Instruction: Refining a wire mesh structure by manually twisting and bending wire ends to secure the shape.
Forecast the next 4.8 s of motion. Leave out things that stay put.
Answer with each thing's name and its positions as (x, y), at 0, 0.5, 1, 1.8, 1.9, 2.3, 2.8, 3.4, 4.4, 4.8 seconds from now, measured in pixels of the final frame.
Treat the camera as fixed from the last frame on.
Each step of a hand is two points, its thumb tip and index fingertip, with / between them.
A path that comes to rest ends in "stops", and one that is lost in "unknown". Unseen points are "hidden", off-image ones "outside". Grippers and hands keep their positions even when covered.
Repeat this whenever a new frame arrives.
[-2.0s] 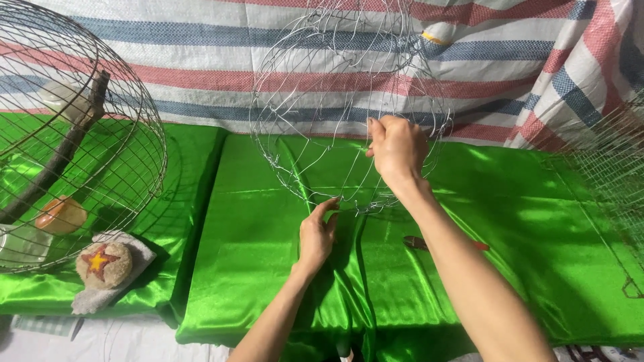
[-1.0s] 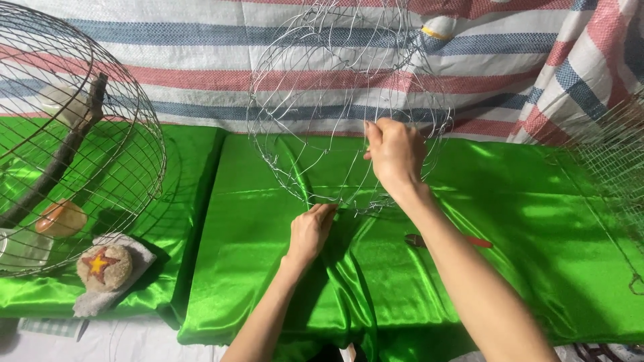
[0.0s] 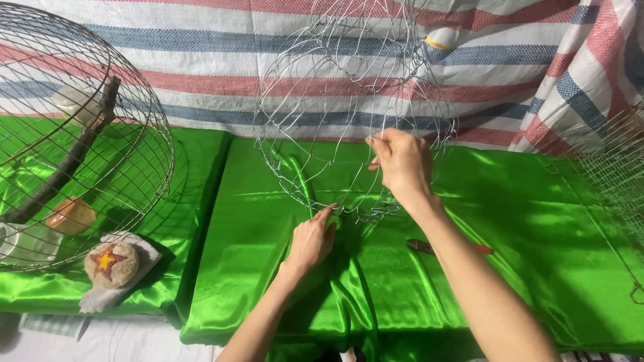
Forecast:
round silver wire cage frame: (355, 116) (354, 117) (355, 117) (354, 118) (354, 118) (353, 117) (353, 117) (354, 115) (354, 97) (361, 95)
left hand: (331, 227)/(337, 205) (329, 198)/(333, 186) (369, 188)/(365, 159) (376, 172)/(369, 169) (374, 169)/(367, 167) (371, 165)/(365, 166) (368, 166)/(359, 168) (369, 167)/(360, 169) (390, 86)/(386, 91) (401, 74)/(400, 81)
right hand: (380, 141)/(374, 146) (380, 140)/(373, 145) (375, 140)/(369, 146) (377, 149)/(369, 150) (383, 151)/(373, 149) (435, 163)/(420, 160) (441, 183)/(437, 176) (420, 158)/(448, 140) (450, 106)/(462, 96) (454, 136)/(453, 123)

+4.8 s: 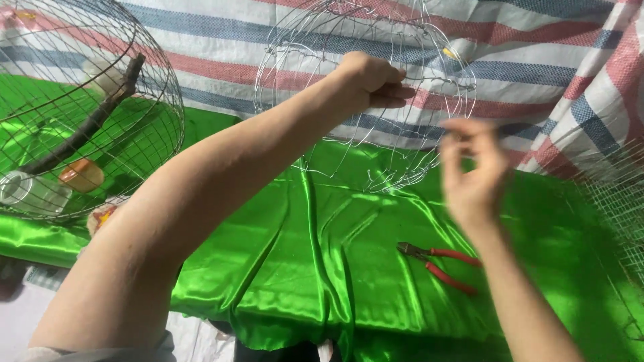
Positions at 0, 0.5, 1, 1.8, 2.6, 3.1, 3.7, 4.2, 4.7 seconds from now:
round silver wire cage frame: (364, 88) (361, 94) (362, 100) (360, 103) (359, 107) (359, 114) (360, 115) (359, 113) (358, 109)
left hand: (404, 71)/(403, 78) (399, 80)/(399, 86) (397, 95)/(387, 98) (397, 102)/(389, 103) (393, 117)/(385, 120) (388, 139)/(383, 141) (395, 148)/(395, 147) (399, 136)/(395, 135) (396, 122)/(395, 120)
right hand: (447, 134)/(447, 122) (389, 188)/(393, 141) (387, 194)/(389, 148) (350, 214)/(342, 205) (338, 204)/(329, 192) (341, 209)/(335, 203) (340, 209)/(330, 205) (342, 207)/(334, 202) (343, 202)/(333, 201)

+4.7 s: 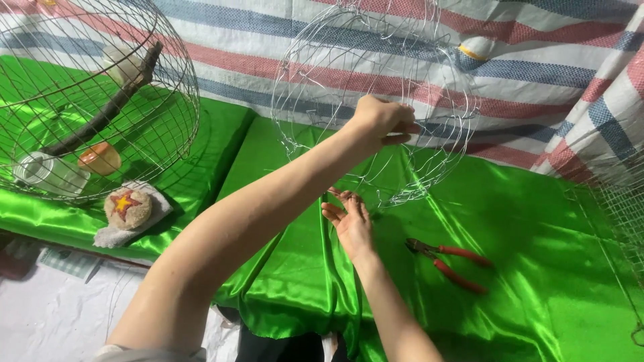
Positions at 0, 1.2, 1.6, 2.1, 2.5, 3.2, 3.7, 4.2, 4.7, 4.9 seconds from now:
round silver wire cage frame: (374, 103) (374, 108) (372, 107) (376, 87) (379, 86) (373, 94) (372, 96) (372, 100) (371, 96) (371, 93)
left hand: (413, 117)/(412, 115) (413, 134)/(409, 134) (416, 122)/(412, 124) (414, 66)/(415, 73) (418, 62)/(418, 70) (407, 81)/(404, 86) (400, 96)/(396, 105) (407, 106)/(404, 112) (417, 113)/(411, 118) (409, 115)/(397, 109)
right hand: (355, 196)/(344, 195) (354, 204)/(347, 202) (361, 218)/(355, 213) (358, 215)/(351, 204) (361, 162)/(346, 151) (347, 180)/(344, 161) (342, 186)/(339, 175) (348, 190)/(335, 182) (365, 179)/(372, 165) (364, 172)/(362, 175)

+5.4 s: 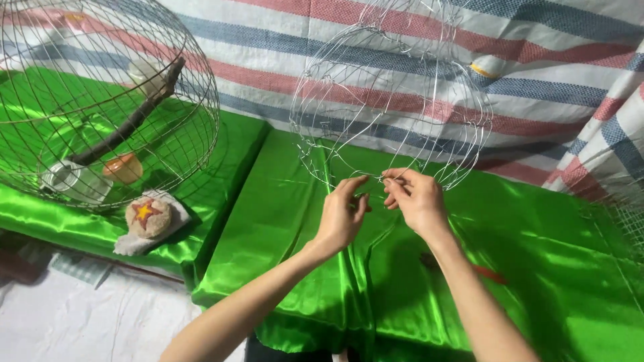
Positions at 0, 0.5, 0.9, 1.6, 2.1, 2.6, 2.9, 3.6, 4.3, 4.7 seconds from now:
round silver wire cage frame: (391, 105) (389, 106) (389, 108) (390, 109) (391, 112) (392, 112) (391, 115) (386, 169) (379, 134) (379, 125)
left hand: (366, 198)/(370, 180) (373, 196)/(379, 195) (371, 196)/(378, 197) (368, 203)/(373, 205) (371, 202)/(373, 207) (371, 202)/(373, 208) (372, 212)/(373, 214) (364, 240)/(369, 222) (359, 234)/(361, 226) (358, 230)/(362, 225)
right hand: (390, 182)/(386, 174) (385, 192)/(380, 181) (384, 192)/(376, 185) (382, 195)/(372, 190) (387, 199)/(380, 197) (387, 203)/(377, 202) (386, 210)/(376, 208) (370, 235)/(364, 215) (364, 222)/(359, 222) (362, 227)/(356, 214)

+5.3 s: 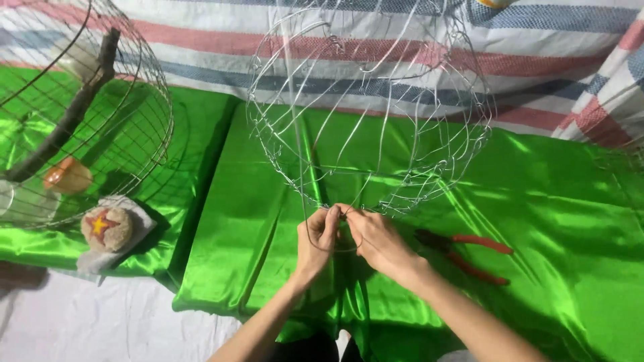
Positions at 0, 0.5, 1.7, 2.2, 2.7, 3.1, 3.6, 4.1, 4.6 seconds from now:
round silver wire cage frame: (369, 103) (370, 105) (370, 96) (370, 96) (369, 99) (371, 98) (372, 95) (370, 85) (369, 69)
left hand: (339, 210)/(344, 230) (337, 215)/(343, 231) (341, 221)/(344, 212) (342, 216)/(337, 223) (342, 218)/(339, 222) (341, 220)/(339, 222) (342, 216)/(341, 216) (335, 218)/(339, 197) (329, 181)/(345, 177)
right hand: (355, 233)/(339, 212) (352, 234)/(337, 212) (349, 219)/(339, 215) (346, 220)/(338, 215) (348, 218)/(343, 211) (355, 223)/(343, 217) (354, 219)/(342, 212) (354, 206)/(344, 200) (362, 168)/(355, 169)

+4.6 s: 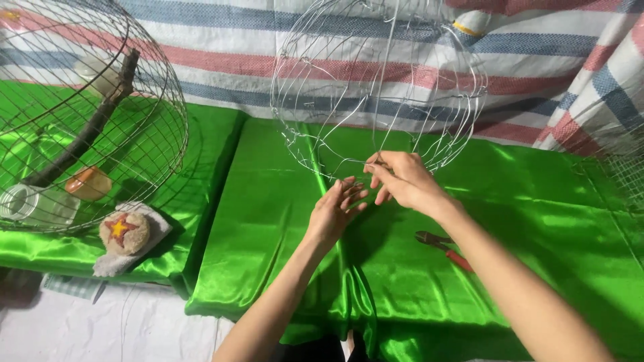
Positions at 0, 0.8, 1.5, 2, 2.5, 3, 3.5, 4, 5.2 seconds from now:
round silver wire cage frame: (379, 82) (378, 88) (378, 88) (378, 88) (378, 89) (372, 85) (363, 87) (368, 87) (374, 91)
left hand: (340, 183)/(353, 180) (351, 185)/(357, 183) (349, 185)/(356, 183) (348, 186)/(355, 182) (353, 188)/(358, 182) (345, 173)/(362, 177) (343, 172)/(360, 177) (346, 180)/(357, 185) (347, 188)/(357, 193)
right hand: (373, 168)/(365, 170) (375, 170)/(367, 162) (389, 170)/(376, 165) (384, 139)/(374, 165) (382, 138)/(373, 169) (394, 112)/(374, 154) (387, 100)/(379, 144) (390, 114)/(380, 143) (433, 100)/(414, 120)

